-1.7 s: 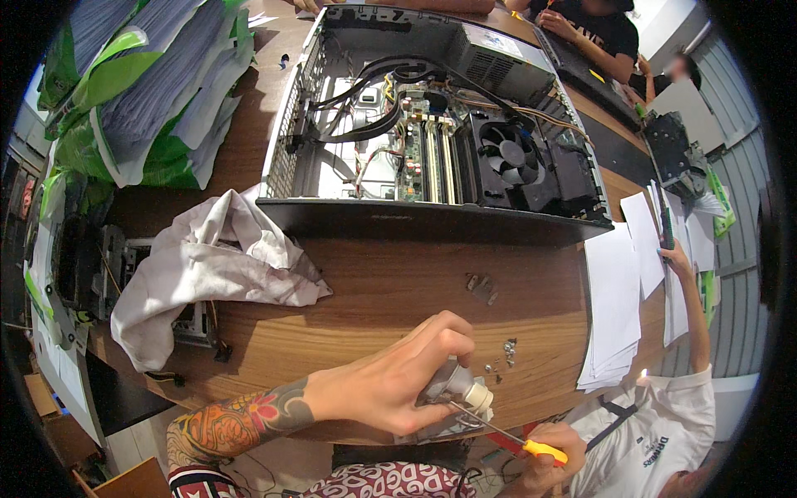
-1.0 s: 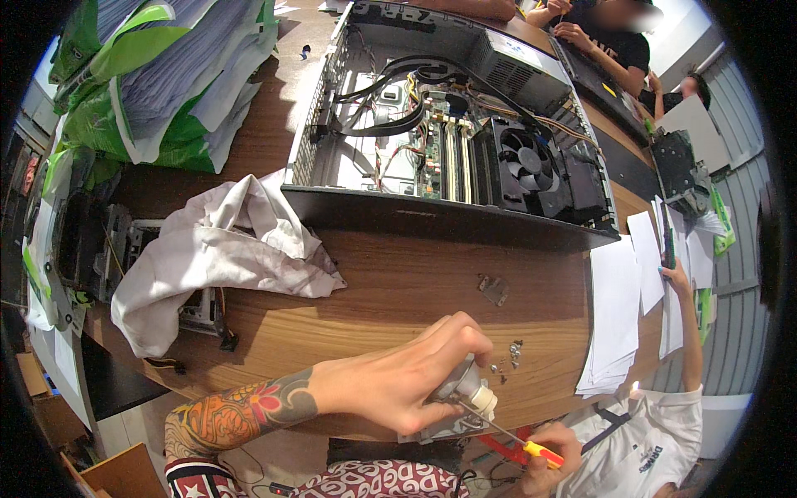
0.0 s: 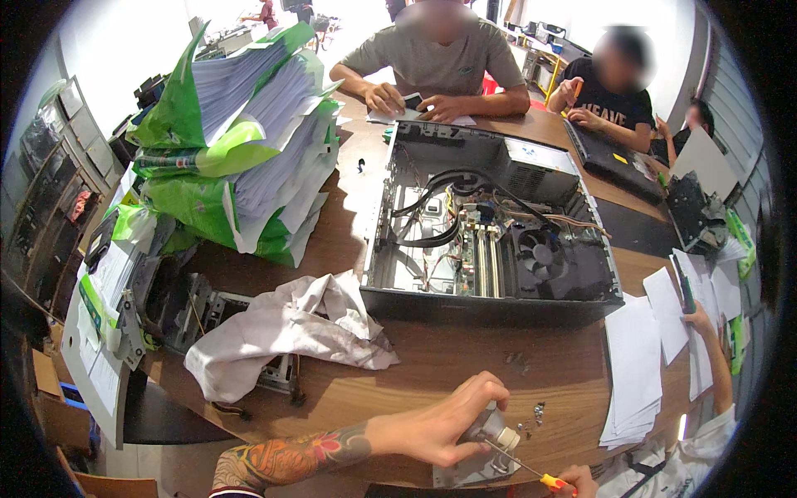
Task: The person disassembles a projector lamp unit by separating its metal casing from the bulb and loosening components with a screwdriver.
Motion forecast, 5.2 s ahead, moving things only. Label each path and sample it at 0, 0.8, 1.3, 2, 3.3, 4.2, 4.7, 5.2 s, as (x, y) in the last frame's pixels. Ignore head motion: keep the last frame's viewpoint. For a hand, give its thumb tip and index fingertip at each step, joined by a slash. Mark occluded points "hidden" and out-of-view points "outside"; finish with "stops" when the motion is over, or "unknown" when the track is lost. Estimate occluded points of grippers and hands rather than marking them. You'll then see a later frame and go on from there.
projector lamp bulb: (491, 428) (490, 422) (488, 423) (471, 413) (437, 370) (406, 368) (416, 367) (423, 366)
yellow-handled screwdriver: (544, 478) (543, 472) (537, 478) (524, 462) (520, 391) (503, 383) stops
left hand: (487, 447)/(503, 404) (484, 443)/(502, 401) (483, 442)/(502, 398) (466, 436)/(479, 392) (447, 391)/(432, 347) (406, 385)/(399, 345) (418, 381)/(408, 344) (424, 386)/(417, 349)
right hand: (557, 481)/(557, 482) (547, 488)/(571, 475) (538, 488)/(546, 480) (526, 475)/(545, 461) (527, 401)/(542, 380) (511, 397)/(514, 377) (505, 393)/(516, 363) (511, 395)/(520, 370)

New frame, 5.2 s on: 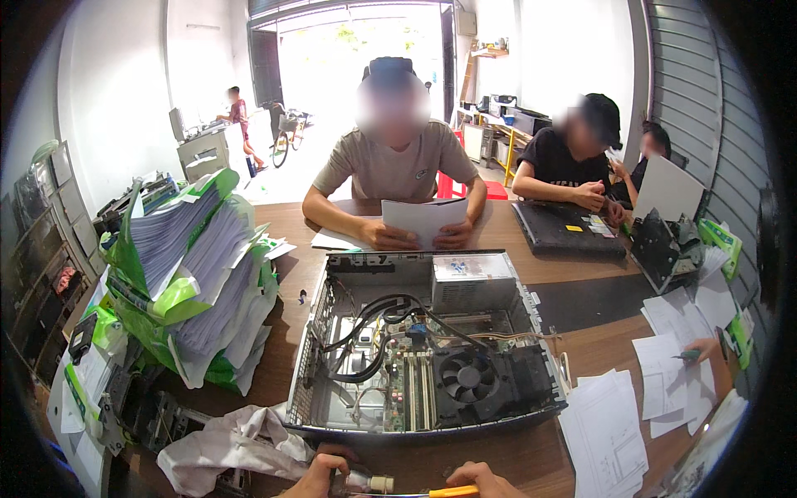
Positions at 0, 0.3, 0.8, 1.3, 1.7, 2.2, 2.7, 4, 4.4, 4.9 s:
yellow-handled screwdriver: (433, 493) (445, 495) (432, 491) (429, 493) (427, 493) (438, 497) hidden outside stops
left hand: (365, 497)/(349, 468) (354, 486)/(340, 463) (359, 494)/(343, 468) (357, 494)/(340, 468) (355, 492)/(341, 468) (364, 497)/(350, 466) (333, 483)/(313, 451) (363, 496)/(348, 468) outside/(352, 476) outside/(350, 468)
right hand: outside/(452, 482) outside/(448, 490) outside/(448, 486) outside/(446, 489) outside/(439, 491) outside/(443, 490) outside/(426, 496) outside stops

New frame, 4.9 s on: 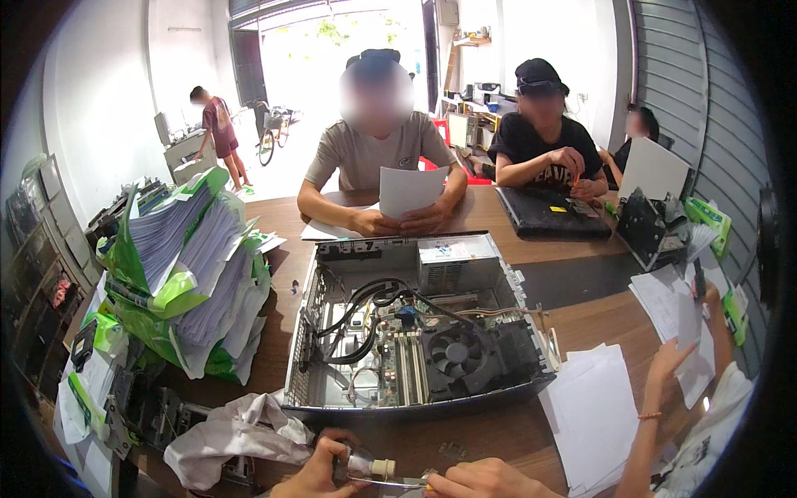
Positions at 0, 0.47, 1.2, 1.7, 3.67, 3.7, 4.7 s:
yellow-handled screwdriver: (423, 486) (422, 480) (425, 484) (424, 489) (427, 480) (427, 480) (477, 443)
right hand: (436, 494)/(432, 479) (433, 487)/(430, 475) (433, 493)/(434, 481) (434, 494)/(432, 481) (434, 488)/(439, 481) (434, 488)/(438, 481) (474, 448)/(488, 443)

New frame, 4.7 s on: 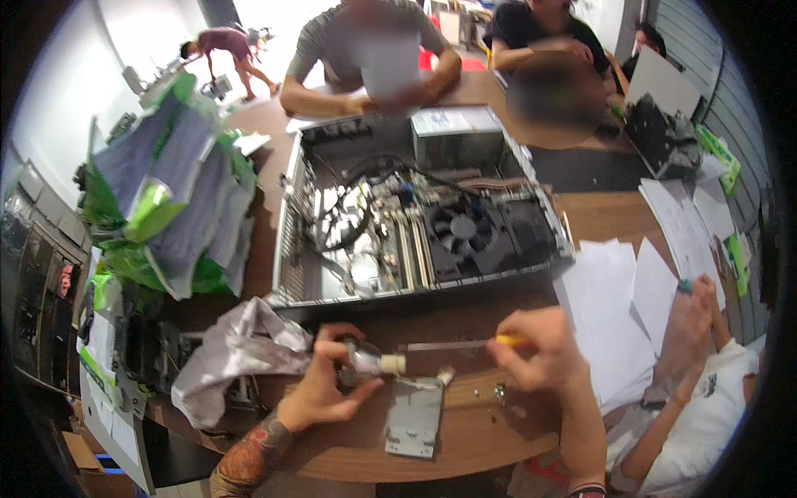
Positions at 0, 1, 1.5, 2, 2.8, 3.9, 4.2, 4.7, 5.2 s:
projector lamp bulb: (366, 362) (368, 363) (369, 361) (368, 363) (384, 375) (389, 389) stops
yellow-handled screwdriver: (493, 341) (529, 325) (547, 318) (542, 317) (513, 345) (485, 370) stops
left hand: (379, 381)/(350, 353) (376, 381)/(352, 351) (375, 382)/(353, 351) (377, 382)/(355, 352) (393, 395)/(370, 361) (394, 415)/(371, 382) (395, 420)/(379, 393) stops
right hand: (490, 347)/(505, 341) (537, 300)/(554, 324) (558, 293)/(569, 317) (549, 293)/(560, 317) (520, 317)/(537, 343) (487, 347)/(515, 369) stops

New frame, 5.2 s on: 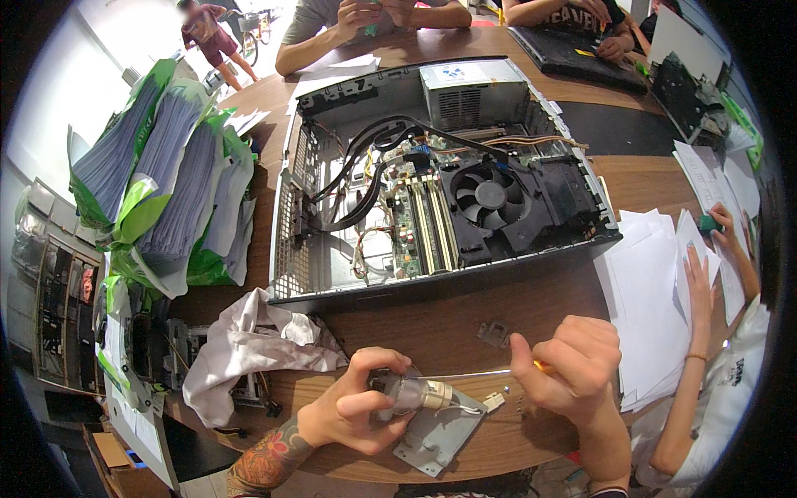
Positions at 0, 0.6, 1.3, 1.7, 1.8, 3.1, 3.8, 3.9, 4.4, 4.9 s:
yellow-handled screwdriver: (511, 370) (501, 379) (489, 381) (488, 380) (489, 380) (496, 379) stops
left hand: (411, 417)/(392, 399) (414, 407)/(389, 384) (412, 401)/(380, 376) (415, 399)/(384, 378) (415, 401)/(384, 378) (415, 403)/(380, 373) stops
right hand: (514, 342)/(549, 369) (521, 357)/(545, 381) (492, 367)/(528, 383) (491, 366)/(527, 382) unknown

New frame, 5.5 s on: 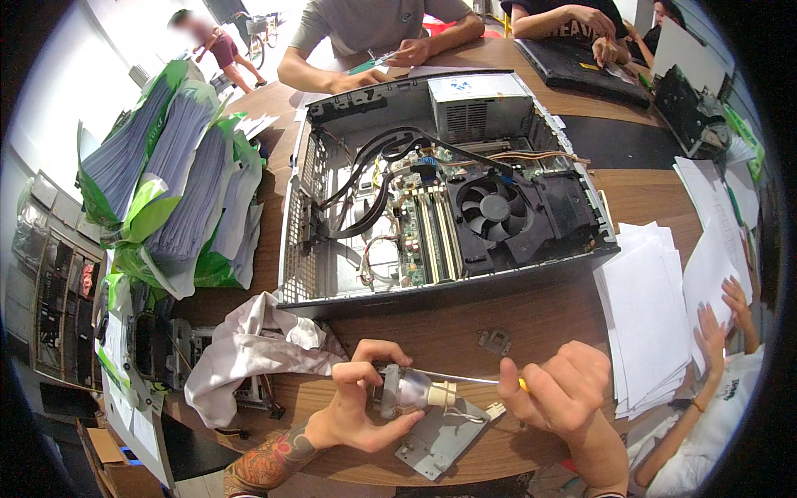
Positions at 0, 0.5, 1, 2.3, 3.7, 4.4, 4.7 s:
projector lamp bulb: (411, 390) (407, 386) (394, 382) (390, 379) stops
yellow-handled screwdriver: (501, 383) (493, 373) (489, 357) (478, 356) stops
left hand: (421, 411)/(378, 378) (417, 408)/(376, 374) (406, 401)/(367, 372) (396, 398)/(359, 370) stops
right hand: (509, 360)/(540, 389) (495, 362)/(528, 378) (494, 365)/(507, 350) (480, 364)/(489, 347) (477, 364)/(484, 343) (480, 370)/(487, 349) (482, 357)/(485, 345)

